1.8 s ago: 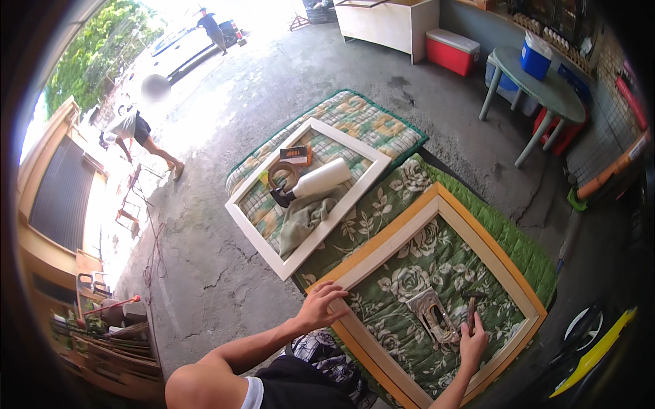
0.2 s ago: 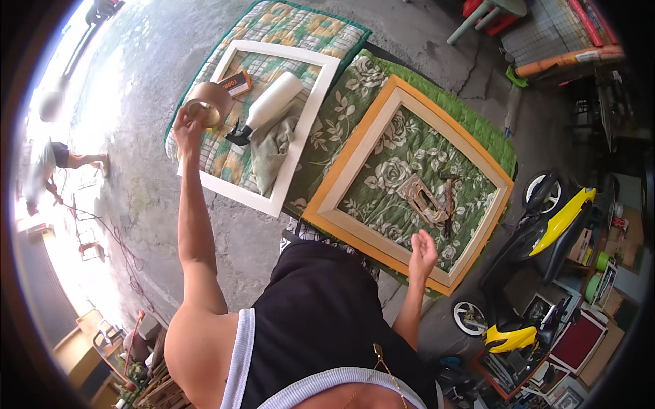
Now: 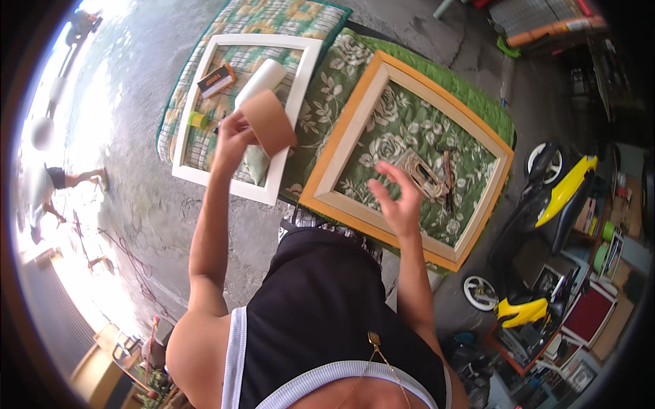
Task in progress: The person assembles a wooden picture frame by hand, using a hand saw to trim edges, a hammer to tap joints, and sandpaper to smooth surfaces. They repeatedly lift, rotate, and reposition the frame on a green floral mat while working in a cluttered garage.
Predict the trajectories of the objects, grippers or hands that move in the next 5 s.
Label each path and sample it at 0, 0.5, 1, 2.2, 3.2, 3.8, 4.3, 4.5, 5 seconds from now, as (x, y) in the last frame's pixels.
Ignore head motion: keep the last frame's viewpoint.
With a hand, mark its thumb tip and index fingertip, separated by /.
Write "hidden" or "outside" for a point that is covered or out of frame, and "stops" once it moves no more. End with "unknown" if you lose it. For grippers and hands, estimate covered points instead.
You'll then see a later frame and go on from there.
brown tape roll: (267, 123) (358, 185) (390, 195) (396, 198) (387, 198) (396, 197) (434, 229) (457, 255) (473, 312)
yellow utility knife: hidden hidden hidden hidden (274, 140) (248, 148) (378, 152) stops
grey-green cloth rag: (257, 162) (257, 162) (257, 162) (244, 134) stops
left hand: (259, 125)/(260, 107) (341, 171)/(351, 149) (366, 219)/(384, 161) (234, 144)/(223, 128) (274, 154)/(266, 151) (254, 161)/(247, 163) (381, 165)/(369, 168) (392, 176)/(376, 157) (460, 286)/(465, 282)
right hand: (373, 184)/(382, 167) (355, 204)/(354, 198) (374, 222)/(373, 203) (388, 211)/(387, 208) (382, 211)/(382, 206) (385, 213)/(386, 210) (409, 238)/(409, 238) (427, 258)/(428, 256) (442, 300)/(443, 293)

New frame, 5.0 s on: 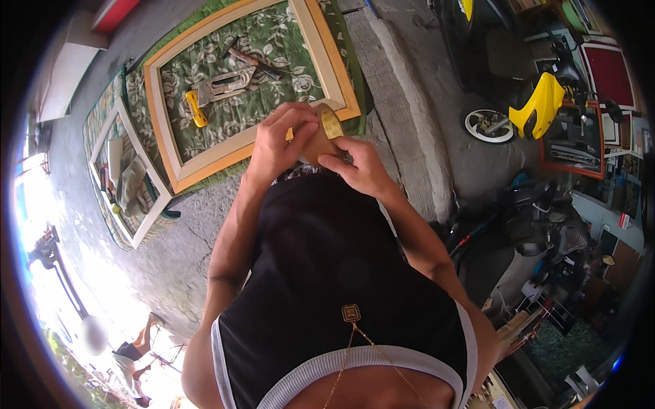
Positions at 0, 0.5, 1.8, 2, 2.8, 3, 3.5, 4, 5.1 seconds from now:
brown tape roll: (319, 136) (310, 149) (347, 150) (347, 146) (326, 86) (313, 40) (314, 33) (314, 25) (308, 8)
left hand: (312, 125)/(312, 116) (271, 136)/(270, 132) (323, 119)/(321, 98) (328, 123)/(326, 115) (306, 44)/(301, 46) (296, 11)/(294, 10) (293, 23)/(293, 18) (299, 13)/(296, 12) outside
right hand: (319, 160)/(326, 151) (357, 121)/(355, 118) (347, 190)/(343, 154) (350, 185)/(349, 155) (317, 101)/(325, 103) (306, 48)/(312, 46) (310, 34)/(314, 36) (310, 27)/(314, 29) (302, 5)/(305, 6)

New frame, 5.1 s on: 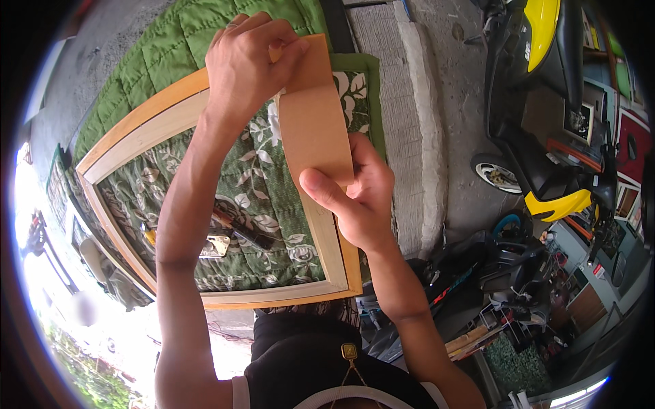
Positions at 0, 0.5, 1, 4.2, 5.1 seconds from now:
brown tape roll: (315, 138) (318, 136) (319, 134) (348, 292) (352, 286)
left hand: (299, 42)/(287, 40) (303, 42)/(288, 45) (307, 42)/(288, 36) (357, 2)/outside (383, 192)/(335, 163)
right hand: (303, 180)/(310, 152) (306, 178)/(315, 151) (306, 177)/(315, 149) (349, 286)/(338, 286) (349, 269)/(340, 274)

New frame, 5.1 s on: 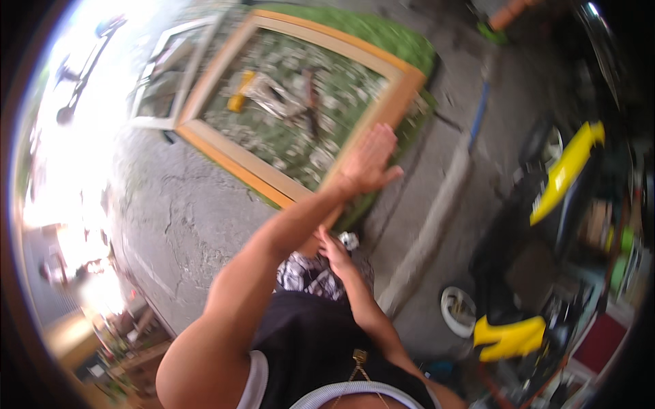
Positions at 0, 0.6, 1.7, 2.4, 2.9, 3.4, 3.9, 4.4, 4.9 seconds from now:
left hand: (399, 173)/(390, 135) (407, 166)/(395, 131) (337, 196)/(303, 195) (320, 210)/(300, 207) (320, 211)/(301, 208) (329, 203)/(298, 198) (337, 190)/(306, 179) (351, 171)/(322, 156) (362, 155)/(333, 137)
right hand: (323, 227)/(308, 234) (400, 121)/(405, 102) (405, 98)/(406, 78) (411, 90)/(406, 75) (413, 86)/(405, 74) (407, 94)/(401, 77) (400, 110)/(391, 82) (391, 121)/(378, 92) (382, 134)/(365, 106)

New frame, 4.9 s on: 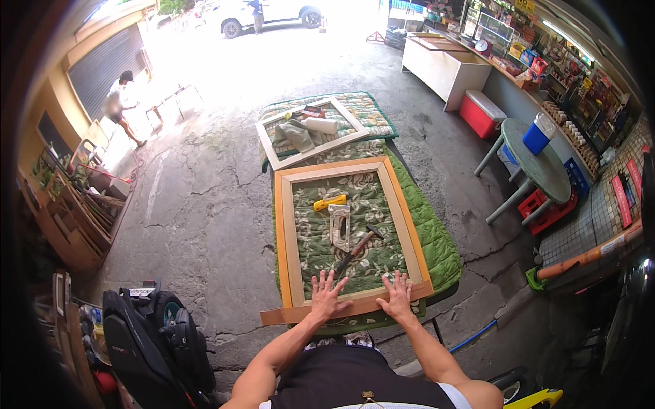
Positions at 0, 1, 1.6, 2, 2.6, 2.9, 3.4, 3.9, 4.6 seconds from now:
yellow utility knife: (330, 202) (330, 202) (330, 202) (330, 202) (330, 202) (330, 202) (328, 200) (342, 188) (347, 265)
right hand: (376, 302)/(383, 277) (364, 304)/(375, 280) (364, 303)/(379, 279) (365, 303)/(382, 277) (352, 278)/(360, 257) (324, 228)/(331, 211) (317, 210)/(332, 199) (342, 191)/(346, 183) (356, 262)/(351, 257)

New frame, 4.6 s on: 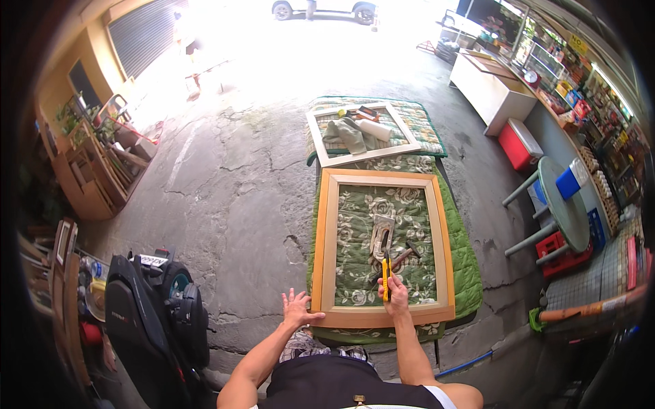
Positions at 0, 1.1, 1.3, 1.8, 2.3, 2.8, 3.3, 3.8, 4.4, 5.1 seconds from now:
yellow utility knife: (386, 279) (350, 319) (347, 322) (334, 322) (327, 325) (319, 326) (309, 325) (310, 325) (310, 327) (310, 333)
left hand: (324, 318)/(311, 299) (329, 318)/(321, 300) (329, 318)/(322, 299) (328, 318)/(320, 299) (324, 314)/(318, 301) (322, 313)/(320, 303) (307, 317)/(317, 302) (303, 317)/(317, 298) stops
right hand: (390, 276)/(386, 269) (365, 318)/(360, 318) (362, 321)/(357, 319) (350, 318)/(350, 316) (335, 320)/(343, 314) (323, 323)/(330, 319) (313, 328)/(320, 323) (314, 328)/(320, 323) (315, 330)/(320, 325) (314, 335)/(320, 330)

